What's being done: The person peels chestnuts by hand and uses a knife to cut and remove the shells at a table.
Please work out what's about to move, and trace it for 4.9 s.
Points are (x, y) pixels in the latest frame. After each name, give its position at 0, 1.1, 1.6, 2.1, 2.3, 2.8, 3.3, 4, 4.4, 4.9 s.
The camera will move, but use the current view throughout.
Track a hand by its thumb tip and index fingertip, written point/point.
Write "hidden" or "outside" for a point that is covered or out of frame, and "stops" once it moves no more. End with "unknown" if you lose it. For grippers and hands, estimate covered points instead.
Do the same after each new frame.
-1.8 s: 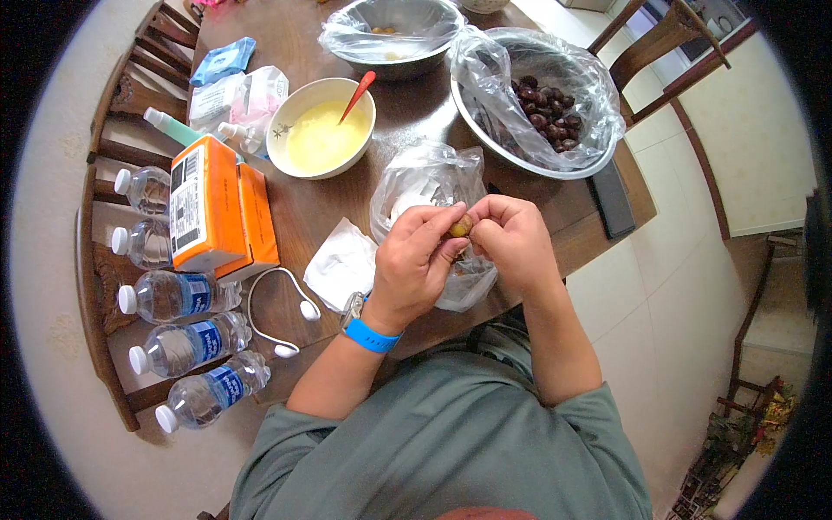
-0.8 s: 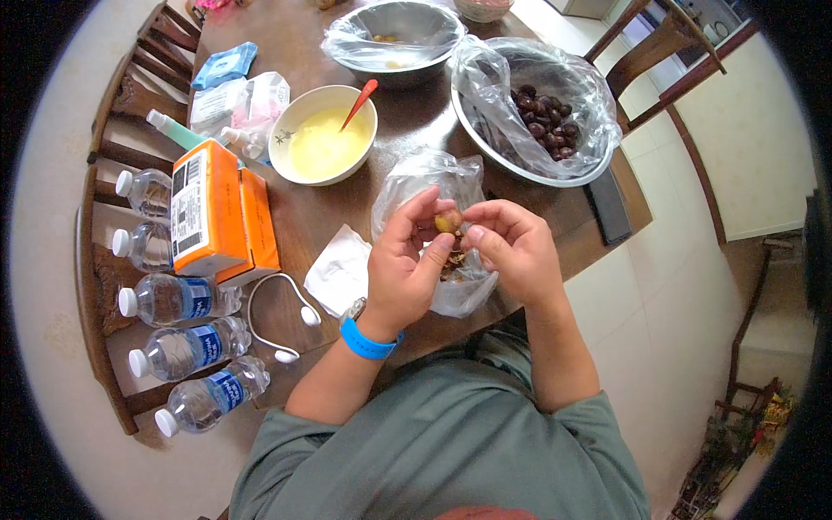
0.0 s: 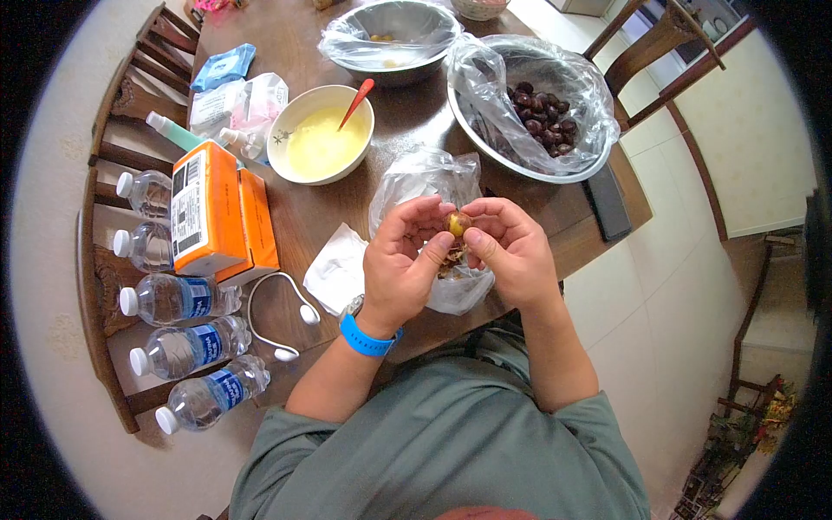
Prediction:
yellow-brown chestnut: (459, 224) (440, 220) (439, 216) (441, 217) (444, 219) (443, 224) (448, 228) (448, 231) (442, 226) (438, 225)
black knife: hidden (521, 241) (522, 243) (495, 264) (497, 266) (497, 266) (502, 262) (515, 246) (494, 263) (493, 256)
left hand: (449, 237)/(438, 198) (441, 236)/(429, 190) (444, 231)/(437, 200) (443, 234)/(437, 202) (446, 234)/(441, 201) (445, 237)/(446, 208) (451, 240)/(451, 211) (448, 240)/(450, 215) (445, 235)/(446, 209) (440, 231)/(443, 210)
right hand: (470, 233)/(465, 213) (526, 282)/(546, 254) (532, 280)/(540, 265) (516, 295)/(526, 275) (517, 295)/(526, 276) (517, 296)/(523, 279) (525, 294)/(523, 279) (529, 275)/(530, 263) (518, 292)/(517, 279) (521, 282)/(518, 270)

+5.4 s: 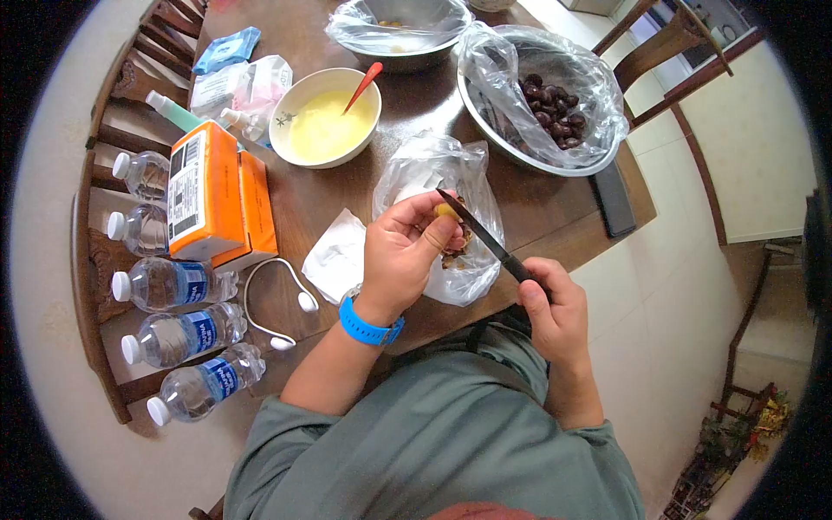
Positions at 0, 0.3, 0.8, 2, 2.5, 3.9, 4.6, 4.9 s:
yellow-brown chestnut: (447, 212) (450, 216) (450, 216) (465, 221) (461, 218) (445, 204) (452, 225) (449, 222)
black knife: (498, 251) (516, 235) (508, 238) hidden hidden hidden hidden hidden
left hand: (448, 215)/(451, 194) (448, 222)/(454, 200) (450, 222)/(454, 198) (471, 237)/(467, 205) (465, 232)/(462, 202) (431, 209)/(454, 191) (434, 211)/(465, 210) (434, 209)/(462, 208)
right hand: (522, 283)/(521, 268) (533, 271)/(534, 258) (531, 272)/(527, 263) (493, 236)/(499, 216) (479, 214)/(486, 207) (479, 204)/(481, 203) (465, 228)/(470, 244) (463, 226)/(466, 240)

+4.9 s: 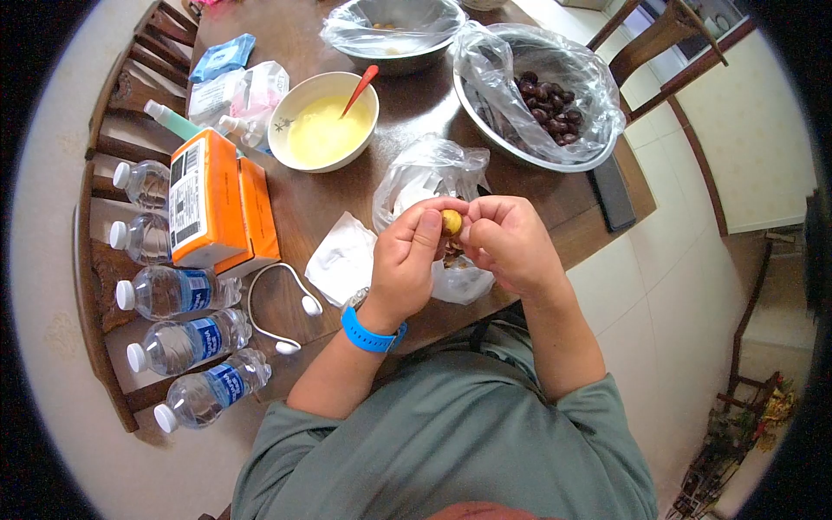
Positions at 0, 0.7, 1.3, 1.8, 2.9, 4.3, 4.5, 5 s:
left hand: (434, 209)/(462, 207) (433, 210)/(462, 210) (433, 209)/(461, 210) (435, 210)/(461, 210) (422, 198)/(455, 197) (437, 207)/(459, 216) (437, 209)/(455, 218) (434, 206)/(453, 224)

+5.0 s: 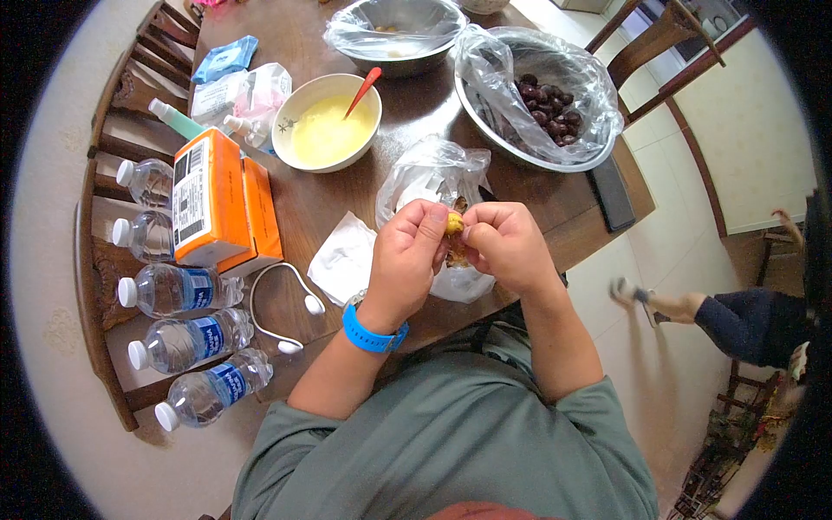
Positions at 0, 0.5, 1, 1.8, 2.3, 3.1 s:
yellow-brown chestnut: (454, 224) (453, 221) (455, 220) (441, 214) (448, 209) (438, 209)
left hand: (438, 204)/(456, 222) (437, 203)/(448, 223) (441, 205)/(448, 221) (418, 195)/(446, 217) (428, 196)/(444, 219) (416, 190)/(440, 209)
right hand: (466, 227)/(460, 243) (462, 226)/(459, 240) (461, 223)/(462, 239) (463, 220)/(458, 233) (455, 218)/(464, 219) (468, 206)/(470, 202)

